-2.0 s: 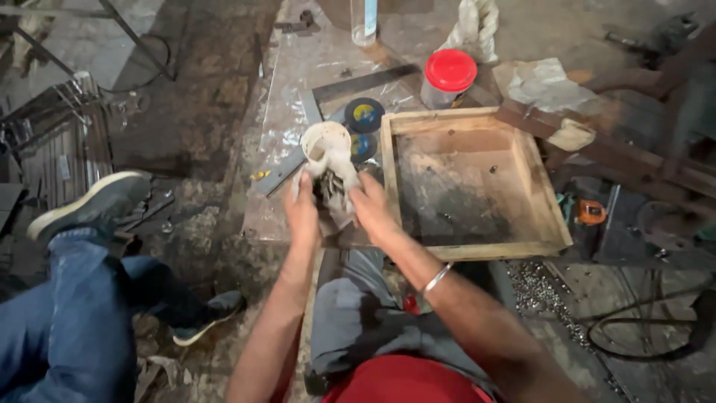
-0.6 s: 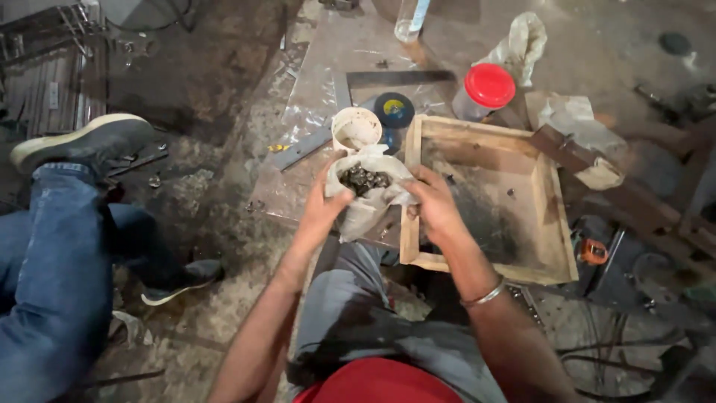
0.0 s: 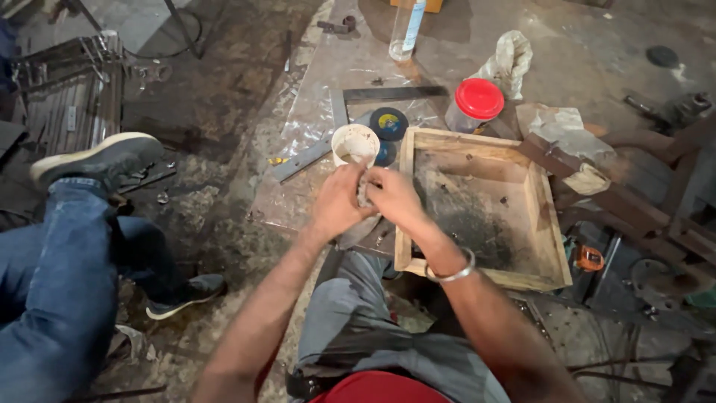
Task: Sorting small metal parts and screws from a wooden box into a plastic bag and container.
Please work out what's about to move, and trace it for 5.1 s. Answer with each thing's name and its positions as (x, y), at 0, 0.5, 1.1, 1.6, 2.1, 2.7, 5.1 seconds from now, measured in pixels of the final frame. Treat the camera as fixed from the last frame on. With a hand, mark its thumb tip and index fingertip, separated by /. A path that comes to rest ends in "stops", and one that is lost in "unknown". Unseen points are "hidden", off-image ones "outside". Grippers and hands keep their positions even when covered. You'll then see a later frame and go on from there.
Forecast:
plastic bag of metal parts: (361, 215) (367, 223) (361, 228) (358, 235) (354, 231) (323, 249) (346, 61)
square wooden box: (481, 208) (481, 208) (481, 208) (489, 229) (486, 231) (482, 227) (456, 232)
left hand: (380, 210)/(365, 152) (377, 208)/(379, 190) (375, 202)/(367, 195) (365, 211)/(355, 210) (361, 201)/(354, 196) (319, 220)/(306, 217) (342, 32)/(329, 37)
right hand: (366, 186)/(364, 181) (432, 252)/(441, 235) (435, 268)/(439, 263) (434, 269)/(440, 269) (432, 269)/(437, 270) (429, 270)/(435, 270) (419, 288)/(422, 285)

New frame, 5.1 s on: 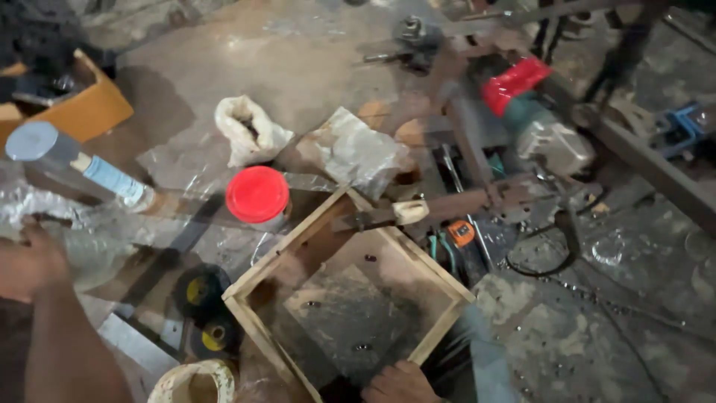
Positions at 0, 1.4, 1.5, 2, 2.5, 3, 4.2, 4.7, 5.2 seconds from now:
plastic bag of metal parts: (81, 246) (67, 264) stops
flat translucent plastic bag: (358, 151) (358, 151) (375, 142) (344, 86) (276, 79) (305, 70) (395, 138) stops
left hand: (33, 233)/(25, 247) (398, 206)/(368, 170) (406, 173)/(379, 142) (348, 92)/(337, 89) (279, 85)/(281, 93) (294, 73)/(290, 71) (342, 364)/(326, 339) (336, 339)/(323, 317) (340, 341)/(325, 328)
right hand: (372, 398)/(371, 393) (435, 400)/(437, 381) (467, 387)/(463, 366) (487, 374)/(489, 361) outside/(500, 394) outside (500, 392)/(501, 373) (460, 386)/(451, 358) (369, 357)/(363, 333)

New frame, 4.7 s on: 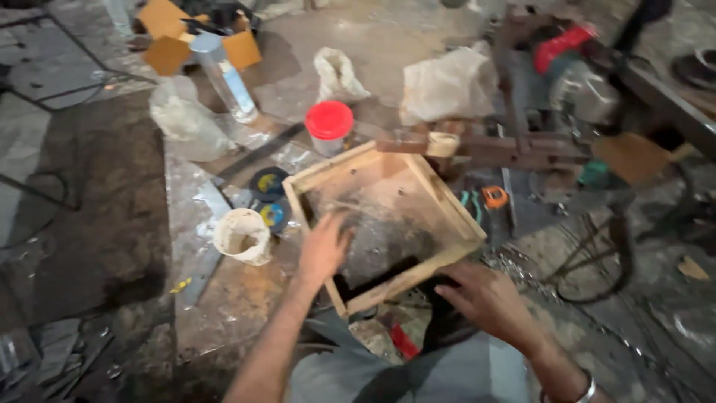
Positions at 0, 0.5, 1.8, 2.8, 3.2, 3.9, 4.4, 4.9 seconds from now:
handful of small metal nuts: hidden hidden hidden (375, 211) (365, 207) (350, 202) (348, 215) hidden
left hand: (352, 229)/(348, 210) (355, 243)/(347, 231) (303, 286)/(287, 275) (290, 293)/(282, 283) (286, 297)/(276, 286) (267, 310)/(264, 302) (276, 297)/(278, 290) (274, 299)/(278, 293)
right hand: (441, 291)/(440, 272) (373, 250)/(375, 232) (389, 199)/(386, 194) (373, 205)/(369, 206) (337, 206)/(339, 201) (344, 186)/(345, 191) (339, 202)/(339, 203) (319, 197)/(316, 193)

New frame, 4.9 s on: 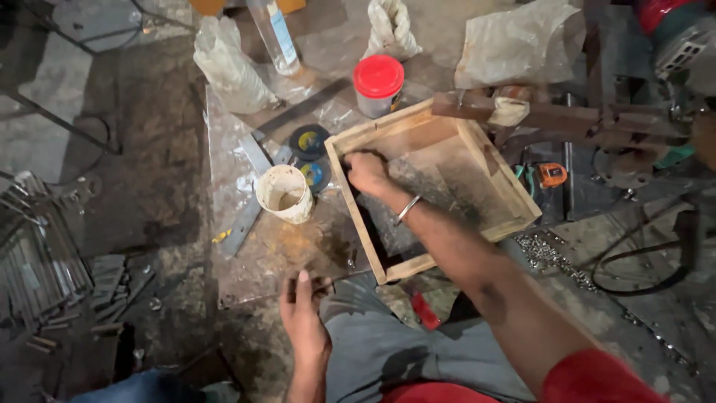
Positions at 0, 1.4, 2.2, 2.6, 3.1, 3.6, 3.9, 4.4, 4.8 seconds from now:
handful of small metal nuts: hidden (412, 235) (417, 218) (424, 169) (383, 154) (367, 47) (388, 22) hidden hidden
left hand: (303, 277)/(307, 270) (383, 219)/(407, 195) (361, 205)/(409, 172) (365, 153)/(418, 120) (352, 132)/(381, 126) (354, 25)/(359, 29) (382, 4)/(387, 4) (396, 27)/(394, 27) (389, 27)/(386, 25)
right hand: (350, 169)/(346, 164) (501, 193)/(436, 191) (466, 198)/(476, 178) (476, 184)/(484, 152) (491, 182)/(493, 164) (494, 185)/(493, 180) (490, 191)/(494, 185) stops

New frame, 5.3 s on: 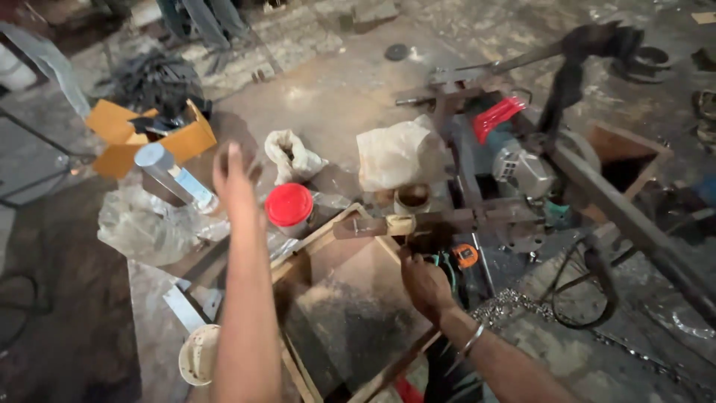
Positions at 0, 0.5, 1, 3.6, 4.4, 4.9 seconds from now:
left hand: (236, 150)/(230, 146) (348, 264)/(348, 242) (304, 313)/(313, 257) unknown
right hand: (411, 279)/(410, 258) (375, 259)/(376, 241) (385, 315)/(383, 281) unknown

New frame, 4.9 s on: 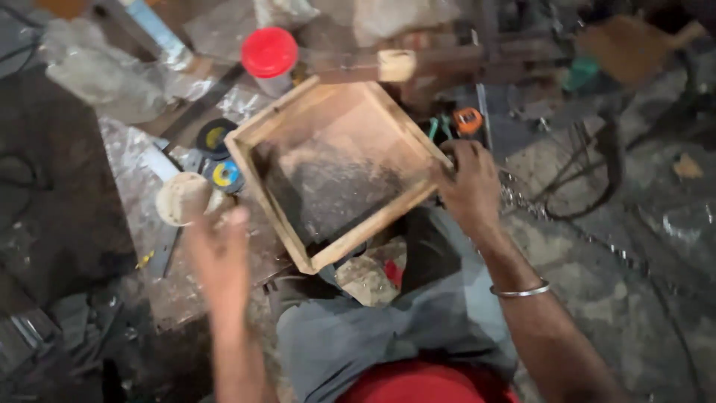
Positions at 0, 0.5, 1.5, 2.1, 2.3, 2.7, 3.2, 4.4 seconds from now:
square wooden box: (338, 170) (351, 169) (356, 168) (349, 173) (356, 175) (362, 185) (361, 178) (377, 172)
white plastic cup: (185, 198) (185, 198) (185, 198) (185, 198) (185, 198) (185, 198) (185, 198) (225, 207)
left hand: (242, 216)/(210, 197) (308, 218)/(268, 206) (298, 216)/(285, 211) (298, 221)/(278, 210) (301, 225)/(284, 215) (303, 233)/(284, 220) (291, 216)/(292, 211) (233, 238)/(224, 234)
right hand: (428, 169)/(439, 157) (445, 171)/(447, 145) (447, 190)/(452, 158) (446, 191)/(448, 163) (450, 197)/(454, 168) (459, 203)/(470, 176) (460, 189)/(458, 175) (463, 177)/(458, 165)

